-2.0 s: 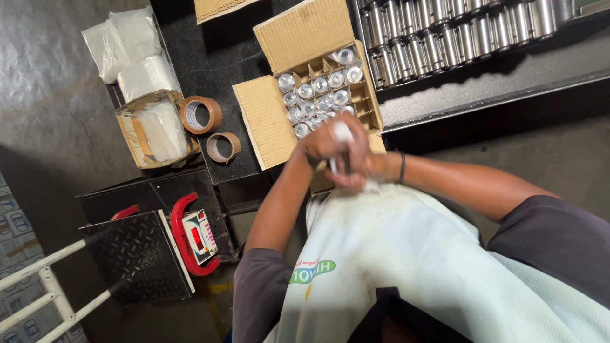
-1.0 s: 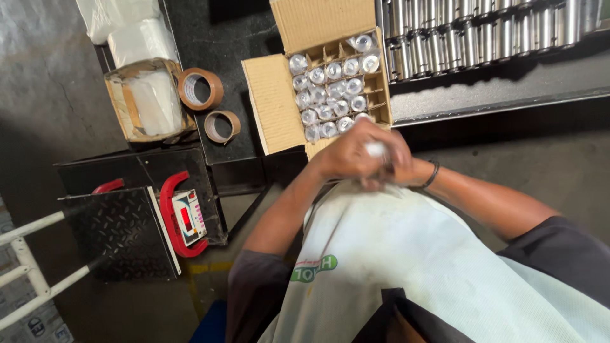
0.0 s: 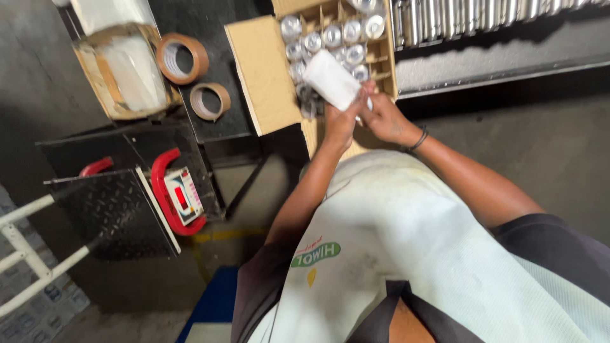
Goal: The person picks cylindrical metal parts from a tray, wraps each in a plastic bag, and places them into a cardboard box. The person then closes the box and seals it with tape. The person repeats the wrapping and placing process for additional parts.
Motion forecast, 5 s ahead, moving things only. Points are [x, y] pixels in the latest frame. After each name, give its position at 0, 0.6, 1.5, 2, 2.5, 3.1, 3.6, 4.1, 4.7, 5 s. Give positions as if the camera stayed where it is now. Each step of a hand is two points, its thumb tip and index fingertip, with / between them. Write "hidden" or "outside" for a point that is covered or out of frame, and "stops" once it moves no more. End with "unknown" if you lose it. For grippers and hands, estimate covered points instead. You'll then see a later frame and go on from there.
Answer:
bundle of plastic bags: [334, 81] [369, 95] [338, 92] [329, 77] [340, 75] [306, 116] [339, 103] [344, 70] [352, 76] [398, 96]
metal cylinder: hidden hidden hidden hidden [384, 76] [364, 20] [310, 18] stops
metal cylinder: hidden hidden hidden hidden hidden hidden hidden hidden [488, 23] [387, 81]
clear plastic bag: hidden hidden [395, 94] [356, 73] [359, 59] [360, 23] hidden hidden hidden hidden
clear plastic bag: hidden hidden hidden hidden hidden hidden [361, 69] [360, 57] [386, 69] [360, 71]
left hand: [365, 91]/[367, 84] [287, 78]/[289, 65] [352, 80]/[354, 88] [341, 78]/[328, 66] [351, 84]/[343, 60] [311, 92]/[311, 91] [331, 75]/[340, 68] [364, 75]/[355, 72] [372, 72]/[364, 77] [391, 86]/[391, 78]
right hand: [354, 105]/[358, 116] [376, 116]/[377, 120] [407, 76]/[408, 87] unknown

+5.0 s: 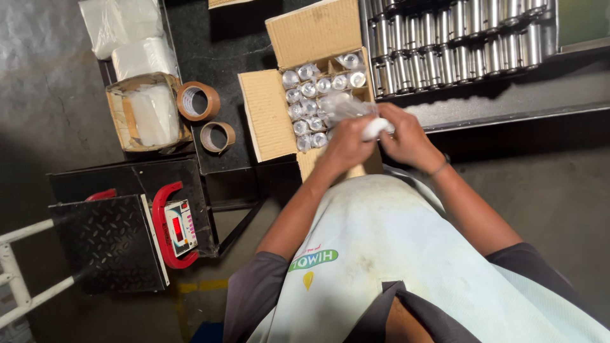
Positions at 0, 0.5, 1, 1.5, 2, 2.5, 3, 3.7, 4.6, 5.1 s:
bundle of plastic bags: [376, 129] [306, 150] [332, 133] [331, 102] [332, 104] [305, 144] [299, 156] [281, 150] [343, 110] [342, 113]
metal cylinder: [367, 116] [332, 64] [320, 68] stops
metal cylinder: hidden hidden hidden hidden [406, 88] [351, 126] [348, 58] [353, 61] stops
clear plastic bag: [345, 109] [320, 60] hidden hidden hidden hidden hidden hidden hidden hidden
clear plastic bag: hidden hidden [358, 110] [350, 106] [353, 101] [337, 128] hidden hidden hidden hidden
left hand: [370, 121]/[370, 115] [306, 124]/[306, 123] [331, 107]/[337, 105] [345, 105]/[338, 103] [347, 101]/[343, 105] [308, 113]/[311, 121] [303, 129]/[303, 132] [296, 140]/[290, 138] [355, 116]/[351, 114] [353, 110]/[347, 114]
right hand: [377, 126]/[377, 111] [332, 76]/[338, 49] [358, 99]/[359, 104] [424, 69]/[468, 29] [421, 74]/[411, 88] [347, 128]/[345, 112] [331, 59]/[342, 51] [350, 135]/[350, 119] [395, 107]/[408, 69] [518, 7]/[532, 5]

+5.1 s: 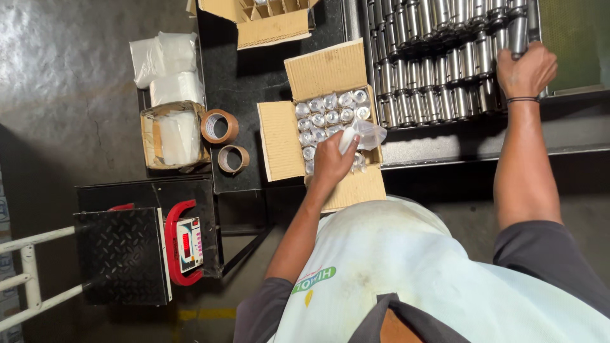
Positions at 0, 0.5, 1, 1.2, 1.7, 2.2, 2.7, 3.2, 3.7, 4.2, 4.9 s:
bundle of plastic bags: [347, 140] [350, 154] [322, 176] [326, 171] [362, 139] [340, 138] [338, 162] [328, 174] [343, 159] [332, 138] [341, 159]
metal cylinder: [518, 36] [366, 141] [368, 145] hidden hidden hidden hidden hidden hidden hidden hidden
metal cylinder: hidden hidden hidden hidden hidden [475, 59] [366, 167] [372, 135] [370, 140] [368, 145] [368, 145]
clear plastic bag: hidden hidden hidden hidden [382, 151] [360, 138] [362, 158] [371, 135] hidden hidden hidden
clear plastic bag: hidden hidden hidden hidden hidden hidden hidden hidden [370, 139] [353, 136] [360, 151]
left hand: [357, 137]/[351, 141] [361, 141]/[363, 140] [329, 154]/[331, 152] [333, 154]/[335, 148] [369, 144]/[364, 142] [354, 137]/[347, 140] [349, 144]/[354, 145] [334, 152]/[338, 152] [346, 137]/[348, 134] [345, 140]/[338, 142] [353, 142]/[355, 144]
right hand: [506, 55]/[519, 54] [372, 146]/[369, 137] [374, 157]/[370, 148] [361, 156]/[361, 147] [378, 155]/[378, 135] [465, 77]/[475, 84] [369, 155]/[362, 148] [372, 140]/[370, 132] [368, 132]/[368, 133] [423, 103]/[446, 81] [369, 147]/[364, 142]

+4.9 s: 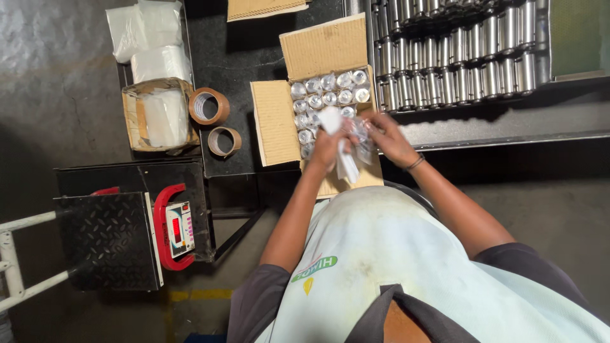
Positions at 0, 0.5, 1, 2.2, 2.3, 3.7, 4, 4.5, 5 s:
cardboard box with white outside: [332, 112] [332, 112] [320, 112] [307, 157] [307, 157] [296, 157] stops
bundle of plastic bags: [338, 143] [295, 164] [294, 169] [265, 170] [265, 172] [270, 184] stops
thin brown tape roll: [224, 141] [224, 141] [224, 141] [224, 141] [224, 141] [311, 149] [314, 146] [310, 148] [310, 149]
metal cylinder: [362, 131] [366, 109] [355, 113] hidden hidden hidden hidden hidden hidden
clear plastic bag: [358, 135] [366, 109] hidden hidden hidden hidden hidden hidden hidden
left hand: [352, 125]/[354, 128] [307, 165]/[302, 163] [304, 157]/[301, 157] [298, 157]/[293, 134] [296, 157]/[292, 133] [302, 172]/[301, 175] [300, 172]/[299, 170] [298, 170]/[300, 174] [305, 172]/[300, 159]
right hand: [368, 130]/[363, 126] [361, 116]/[370, 100] [384, 144]/[372, 145] [327, 178]/[336, 148] [348, 162]/[365, 141] [306, 164]/[306, 151] [310, 154]/[308, 150] [306, 155]/[305, 153] [298, 154]/[299, 150]

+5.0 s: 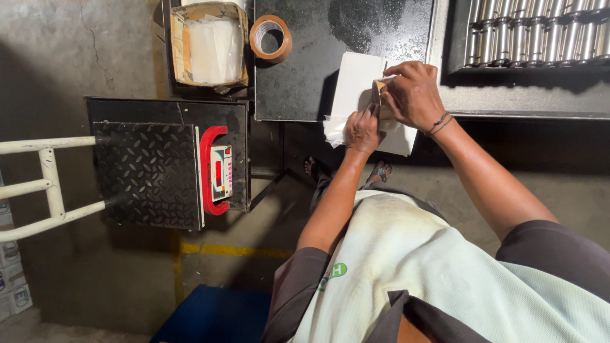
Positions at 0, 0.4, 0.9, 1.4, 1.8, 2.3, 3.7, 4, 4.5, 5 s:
cardboard box with white outside: [374, 103] [374, 103] [374, 103] [374, 103] [374, 103] [374, 103] [374, 103] [374, 103] [373, 100] [264, 164]
bundle of plastic bags: [337, 131] [337, 130] [337, 129] [337, 129] [340, 125] [356, 146] [294, 185] [288, 175] [323, 151] hidden
thin brown tape roll: [384, 99] [387, 96] [385, 100] [390, 99] [374, 104] [367, 146] [336, 160] [295, 110] [290, 94] [290, 94]
left hand: [381, 122]/[379, 106] [383, 124]/[380, 108] [383, 123]/[380, 97] [389, 126]/[375, 99] [388, 114]/[364, 104] [380, 152]/[367, 141] [306, 181]/[302, 181] [296, 159]/[299, 160] [325, 122]/[330, 126] [265, 191]/[265, 190]
right hand: [387, 96]/[391, 91] [392, 98]/[392, 91] [395, 112]/[391, 89] [385, 70]/[386, 66] [372, 65]/[381, 57] [339, 68]/[359, 65] [316, 164]/[314, 152] [284, 122]/[281, 109] [407, 57]/[402, 53] [263, 101]/[257, 103]

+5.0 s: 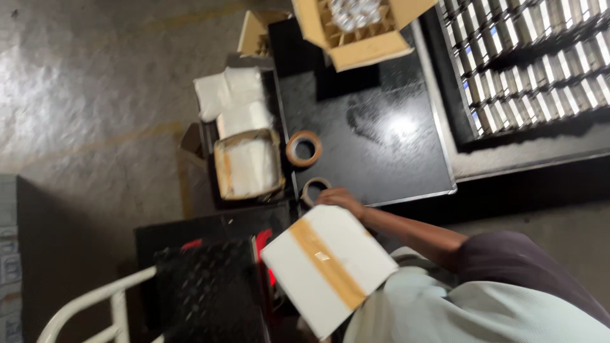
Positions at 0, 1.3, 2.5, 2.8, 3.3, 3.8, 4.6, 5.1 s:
cardboard box with white outside: [329, 267] [202, 342] outside outside outside outside outside outside
left hand: [325, 293]/[324, 291] outside outside outside outside outside outside outside
right hand: [319, 207]/[312, 209] [191, 284]/[189, 274] outside outside outside outside outside outside

